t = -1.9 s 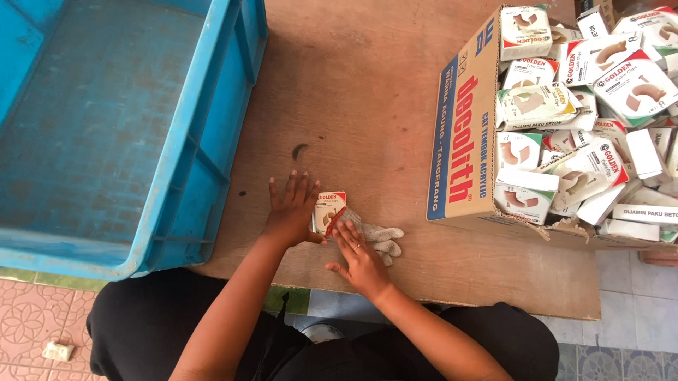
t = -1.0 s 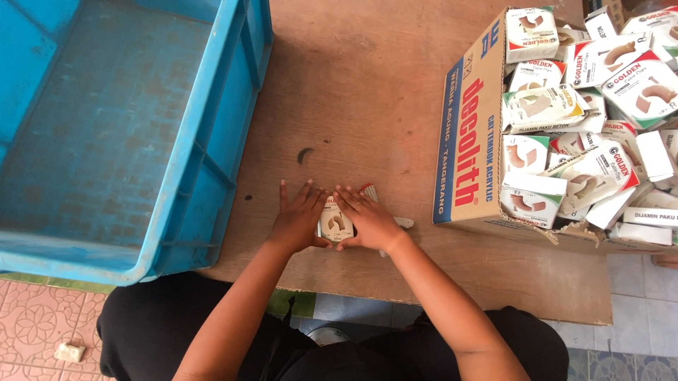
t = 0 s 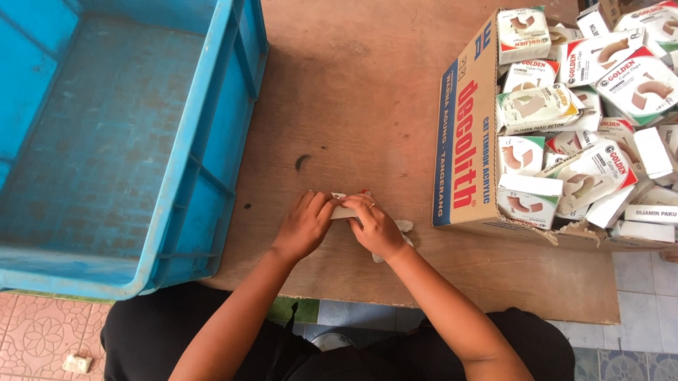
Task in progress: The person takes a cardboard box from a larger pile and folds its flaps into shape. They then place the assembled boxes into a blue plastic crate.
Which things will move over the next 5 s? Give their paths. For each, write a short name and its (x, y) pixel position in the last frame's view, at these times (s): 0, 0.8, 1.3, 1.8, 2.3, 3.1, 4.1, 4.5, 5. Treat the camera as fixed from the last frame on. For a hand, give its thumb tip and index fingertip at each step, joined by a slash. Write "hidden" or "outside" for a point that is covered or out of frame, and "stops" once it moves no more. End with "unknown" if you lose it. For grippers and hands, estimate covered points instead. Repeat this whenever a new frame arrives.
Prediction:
small white Golden cable clips box: (342, 208) (334, 228) (333, 226) (331, 228) (330, 231) (333, 228) (328, 229) (321, 232) (320, 230)
white work glove with red cuff: (398, 230) (398, 230) (377, 223) (361, 235) (361, 233) (358, 241) (355, 249) (346, 239) (328, 233)
left hand: (332, 219)/(333, 207) (333, 254)/(336, 217) (334, 257)/(329, 203) (332, 257)/(327, 202) (332, 257)/(327, 202) (334, 257)/(319, 202) (327, 261)/(319, 201) (322, 256)/(319, 190) (323, 257)/(316, 191)
right hand: (346, 219)/(342, 206) (341, 249)/(340, 233) (359, 209)/(360, 200) (339, 238)/(331, 231) (338, 230)/(331, 216) (336, 252)/(339, 219) (320, 267)/(321, 233) (310, 262)/(316, 217) (310, 273)/(315, 225)

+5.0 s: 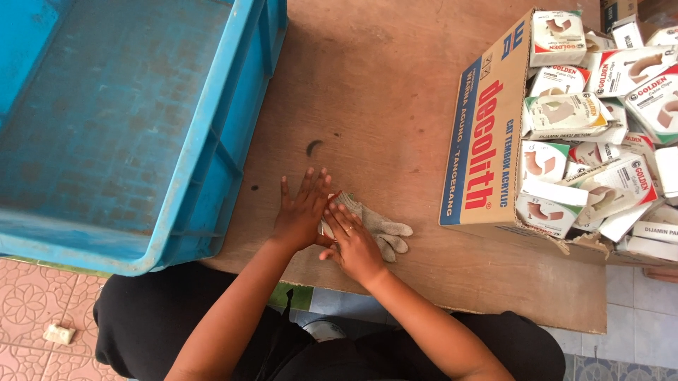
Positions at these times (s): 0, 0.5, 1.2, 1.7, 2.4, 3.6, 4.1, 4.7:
small white Golden cable clips box: (328, 219) (339, 216) (338, 218) (336, 218) (339, 218) (331, 221) (342, 219) (342, 220)
white work glove with red cuff: (370, 223) (374, 232) (377, 227) (374, 224) (375, 229) (373, 223) (375, 213) (389, 235)
left hand: (329, 246)/(329, 178) (330, 256)/(336, 185) (329, 255)/(335, 184) (329, 253)/(334, 183) (329, 254)/(336, 185) (325, 250)/(335, 184) (330, 253)/(338, 188) (332, 255)/(336, 193)
right hand: (316, 261)/(324, 213) (334, 282)/(332, 235) (340, 262)/(344, 223) (328, 259)/(334, 215) (332, 264)/(339, 224) (318, 246)/(326, 207) (363, 214)/(357, 196) (340, 252)/(340, 195)

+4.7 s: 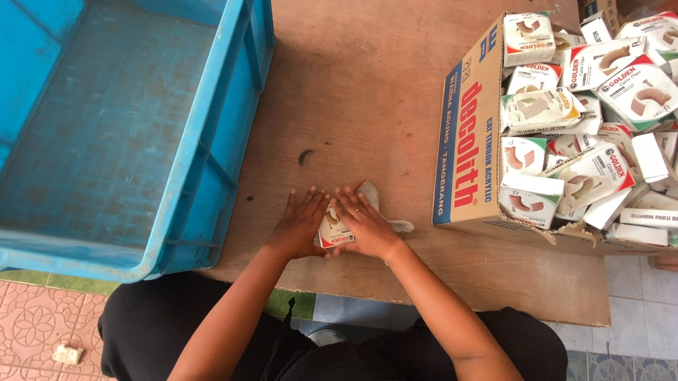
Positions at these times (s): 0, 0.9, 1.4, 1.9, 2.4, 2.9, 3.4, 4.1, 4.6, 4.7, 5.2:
small white Golden cable clips box: (335, 225) (334, 221) (343, 205) (250, 162) (117, 105) (146, 150) (173, 220) (195, 255) (192, 260) (194, 261) (197, 265)
left hand: (327, 261)/(328, 200) (320, 249)/(330, 205) (327, 250)/(333, 190) (208, 230)/(178, 97) (27, 142)/outside (79, 161)/(67, 78) (109, 214)/(135, 171) (131, 241)/(156, 203) (125, 246)/(155, 208) (126, 249)/(156, 212) (134, 246)/(156, 215)
right hand: (335, 257)/(332, 201) (335, 249)/(335, 201) (350, 244)/(342, 179) (209, 225)/(179, 86) (18, 126)/outside (88, 150)/(61, 62) (139, 222)/(147, 162) (183, 251)/(179, 202) (190, 251)/(185, 208) (194, 254)/(188, 213) (202, 236)/(194, 215)

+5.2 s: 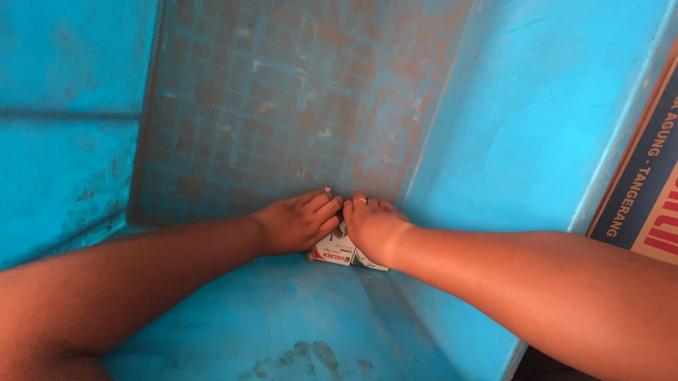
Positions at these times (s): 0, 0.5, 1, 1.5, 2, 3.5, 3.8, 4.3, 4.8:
left hand: (319, 256)/(333, 216) (319, 252)/(335, 216) (331, 250)/(342, 202) (396, 274)/(407, 174) outside outside outside outside outside
right hand: (363, 228)/(354, 204) (362, 233)/(354, 210) (334, 270)/(350, 189) (398, 273)/(419, 151) outside outside outside outside outside

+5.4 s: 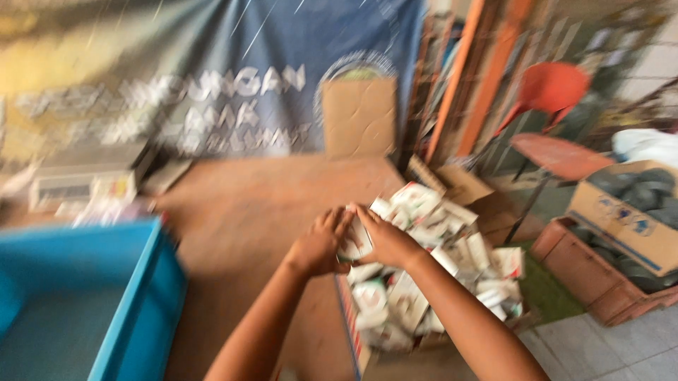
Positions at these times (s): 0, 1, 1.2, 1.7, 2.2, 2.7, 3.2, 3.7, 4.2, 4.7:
small white Golden cable clips box: (355, 239) outside stops
left hand: (346, 271)/(350, 211) outside outside outside outside outside outside outside outside outside
right hand: (354, 268)/(354, 205) outside outside outside outside outside outside outside outside outside

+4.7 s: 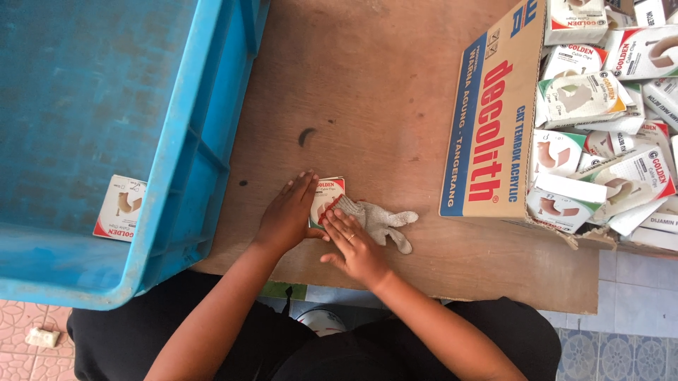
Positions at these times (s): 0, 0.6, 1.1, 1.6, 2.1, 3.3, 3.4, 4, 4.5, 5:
left hand: (325, 238)/(317, 178) (319, 239)/(316, 179) (316, 237)/(314, 179) (312, 237)/(315, 178) (315, 239)/(316, 180) (317, 236)/(317, 179) (317, 235)/(317, 178) (318, 237)/(317, 179) (310, 230)/(315, 178) (313, 236)/(316, 179)
right hand: (318, 261)/(323, 222) (316, 228)/(318, 196) (306, 235)/(311, 198) (300, 251)/(310, 207) (319, 260)/(317, 225) (312, 248)/(324, 204) (315, 270)/(323, 222) (322, 235)/(329, 199) (297, 232)/(309, 194) (309, 271)/(314, 227)

